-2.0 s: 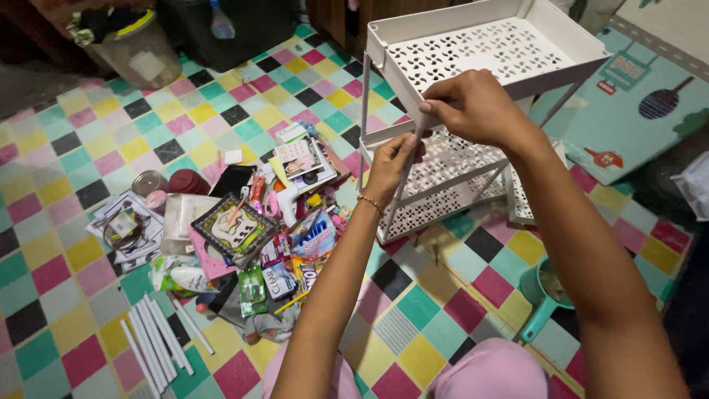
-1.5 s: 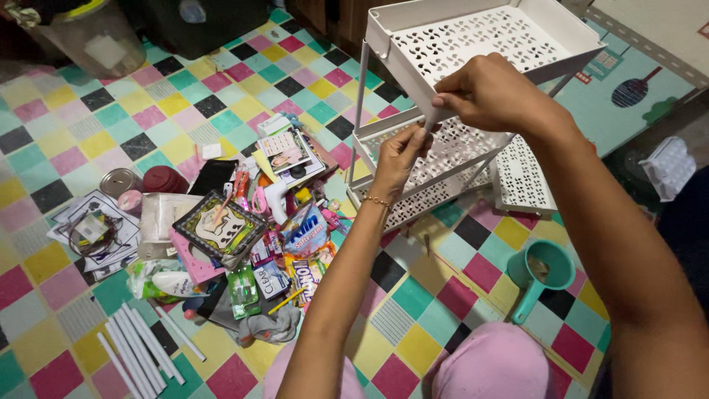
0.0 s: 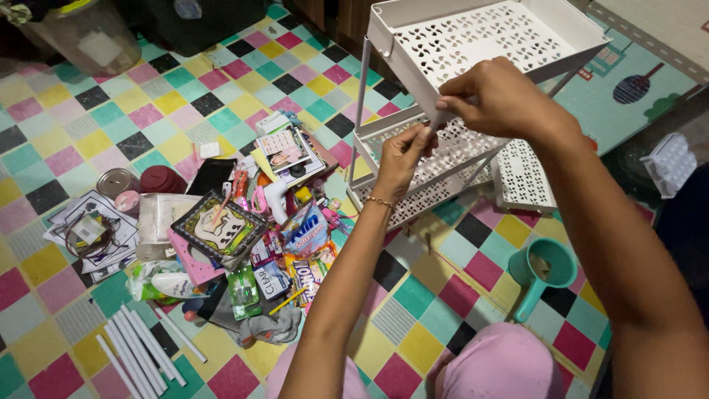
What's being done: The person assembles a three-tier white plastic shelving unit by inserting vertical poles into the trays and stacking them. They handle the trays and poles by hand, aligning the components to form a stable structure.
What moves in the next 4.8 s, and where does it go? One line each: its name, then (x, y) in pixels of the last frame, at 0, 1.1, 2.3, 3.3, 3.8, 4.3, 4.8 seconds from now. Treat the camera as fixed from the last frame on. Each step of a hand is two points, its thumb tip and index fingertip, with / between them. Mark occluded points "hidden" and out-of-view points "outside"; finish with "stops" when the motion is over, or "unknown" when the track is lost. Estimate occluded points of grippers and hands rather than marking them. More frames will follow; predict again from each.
white three-tier plastic shelving unit: (454, 127) (424, 107) (424, 117) (429, 123) (434, 127) (432, 106) (434, 102)
left hand: (427, 131)/(440, 134) (399, 120)/(407, 115) (396, 119)/(401, 110) (401, 119)/(418, 132) (402, 120)/(417, 131) (396, 116)/(413, 123) (407, 65)/(412, 78)
right hand: (442, 103)/(440, 96) (461, 108)/(448, 89) (410, 97)/(425, 87) (409, 87)/(416, 77) (406, 97)/(412, 87) (461, 41)/(462, 33) (511, 40)/(511, 37)

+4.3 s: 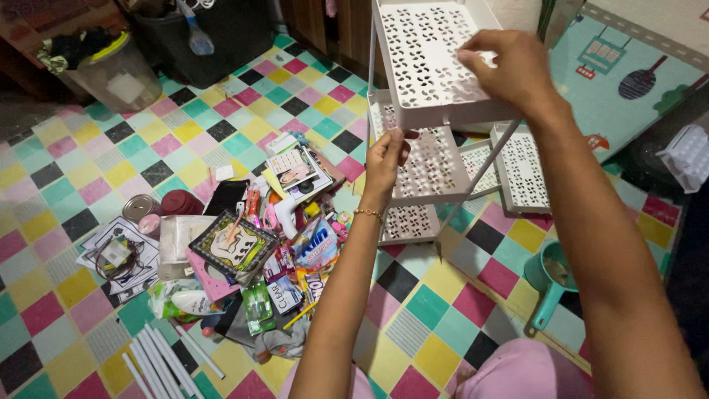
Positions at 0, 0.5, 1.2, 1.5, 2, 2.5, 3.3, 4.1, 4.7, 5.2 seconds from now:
white three-tier plastic shelving unit: (432, 122) (434, 118) (440, 111) (439, 110) (436, 110) (436, 113) (426, 106) (437, 117) (426, 121) (415, 121)
left hand: (397, 132)/(415, 139) (405, 84)/(411, 95) (398, 81)/(395, 63) (397, 78)/(399, 58) (385, 68)/(392, 88) (373, 53)/(368, 60) (405, 85)/(347, 63) (367, 76)/(353, 35) (340, 47)/(299, 23) (389, 68)/(343, 39)
right hand: (457, 60)/(457, 51) (506, 55)/(507, 52) (507, 54)/(504, 57) (507, 54)/(503, 58) (502, 63)/(477, 68) (480, 76)/(463, 74) (471, 83)/(447, 87) (526, 102)/(535, 95) (511, 137)/(515, 131) (435, 158)/(447, 153)

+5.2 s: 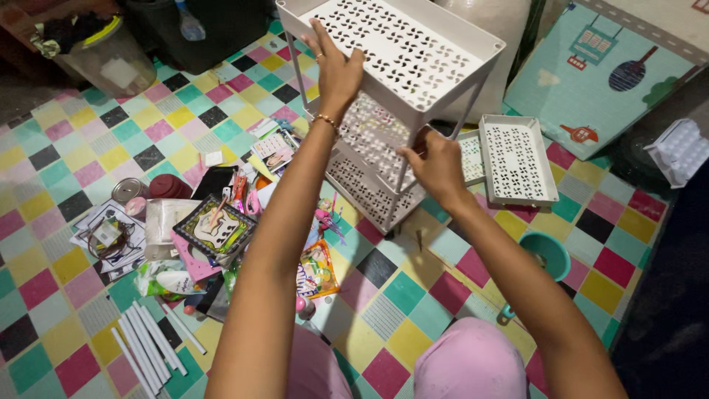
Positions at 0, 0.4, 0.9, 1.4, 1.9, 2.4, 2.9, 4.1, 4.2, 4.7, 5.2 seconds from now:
white three-tier plastic shelving unit: (382, 111) (374, 111) (381, 116) (382, 107) (380, 78) (375, 61) (374, 71) (385, 85) (387, 85) (386, 90) (403, 85)
left hand: (357, 55)/(310, 25) (360, 60)/(308, 30) (401, 57)/(350, 20) (421, 58)/(368, 23) (423, 58)/(372, 23) (419, 60)/(370, 24) (416, 67)/(372, 34) (353, 49)/(344, 45) (350, 49)/(336, 30) (354, 63)/(341, 48) (392, 67)/(373, 56)
right hand: (399, 150)/(413, 145) (364, 152)/(379, 143) (448, 89)/(434, 87) (444, 28)/(460, 2) (431, 24)/(448, 2) (428, 22)/outside (431, 32)/(445, 10) (475, 64)/(508, 31) (482, 56)/(509, 22) (500, 43)/outside (503, 64)/(527, 31)

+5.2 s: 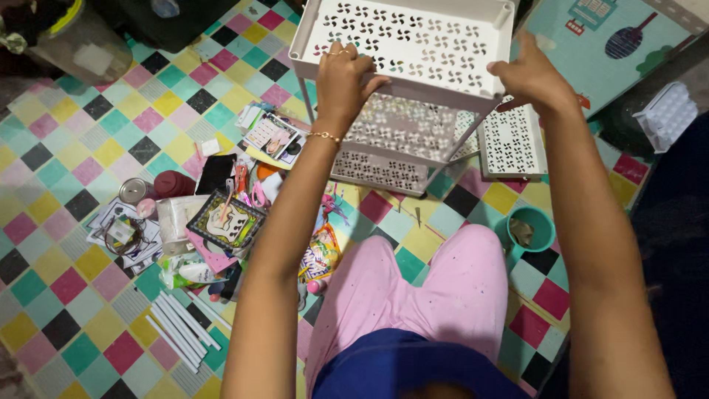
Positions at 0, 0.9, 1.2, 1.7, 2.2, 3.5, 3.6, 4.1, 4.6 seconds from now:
left hand: (388, 81)/(370, 72) (326, 61)/(331, 88) (319, 59)/(330, 96) (318, 74)/(348, 88) (323, 74)/(335, 85) (322, 73)/(337, 80) (320, 71)/(334, 77) (322, 68)/(335, 76) (321, 63)/(335, 72)
right hand: (493, 70)/(517, 34) (510, 51)/(516, 25) (386, 52)/(397, 16) (312, 53)/(308, 27) (314, 50)/(307, 29) (306, 27)/outside (302, 22)/outside (308, 22)/outside (344, 31)/outside

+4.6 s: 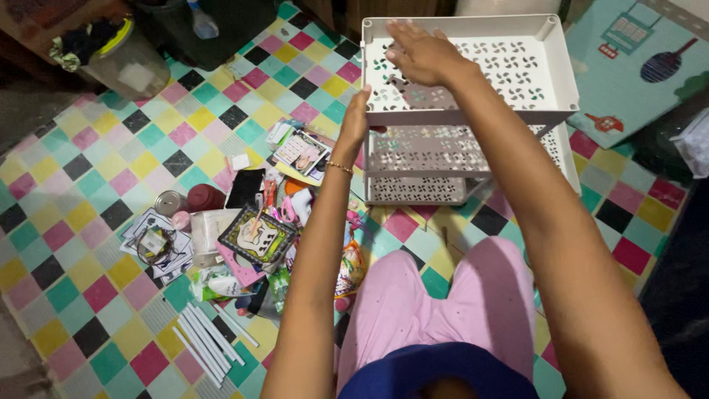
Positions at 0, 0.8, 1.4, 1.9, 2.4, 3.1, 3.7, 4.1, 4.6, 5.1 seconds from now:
white three-tier plastic shelving unit: (449, 113) (453, 121) (443, 139) (442, 143) (445, 136) (444, 130) (447, 141) (455, 144) (456, 136) (442, 111)
left hand: (365, 87)/(376, 95) (366, 100)/(373, 98) (368, 126)/(366, 117) (371, 120)/(369, 119) (377, 124)/(376, 126) (394, 138)/(387, 142) (422, 152)/(414, 153) (458, 163)/(452, 163) (484, 162)/(480, 152) (405, 18)/(398, 23)
right hand: (391, 56)/(392, 25) (548, 89)/(557, 60) (555, 107)/(550, 101) (553, 105)/(534, 113) (560, 97)/(542, 105) (500, 88)/(537, 69) (409, 122)/(463, 74) (459, 136)/(491, 103) (512, 142)/(518, 96) (387, 63)/(387, 36)

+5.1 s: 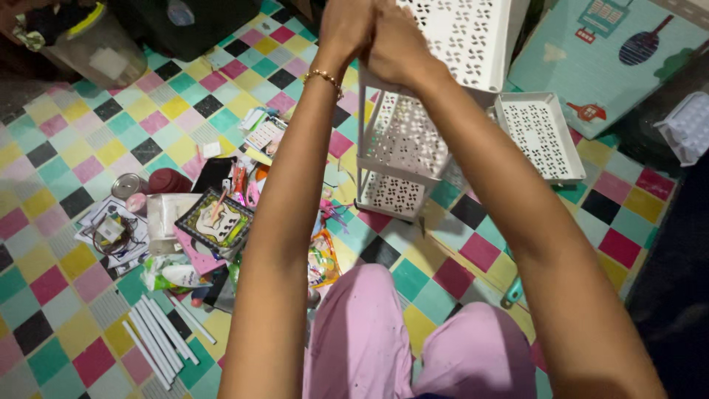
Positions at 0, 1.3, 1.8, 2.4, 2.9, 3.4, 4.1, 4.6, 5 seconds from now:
white three-tier plastic shelving unit: (421, 100) (402, 94) (407, 91) (401, 92) (400, 86) (406, 77) (394, 72) (399, 78) (405, 89)
left hand: outside (372, 66)/(373, 38) (354, 53)/(358, 29) (356, 85)/(345, 76) (352, 83)/(338, 72) (329, 50)/(341, 66) (334, 49)/(301, 30) (333, 77)/(315, 37) (336, 73)/(322, 45)
right hand: (358, 42)/(358, 11) (331, 95)/(335, 40) (342, 72)/(342, 36) (480, 33)/(476, 3) (484, 37)/(484, 17) (482, 37)/(482, 44) (420, 67)/(447, 60) (402, 74)/(433, 72) (414, 79)/(430, 67)

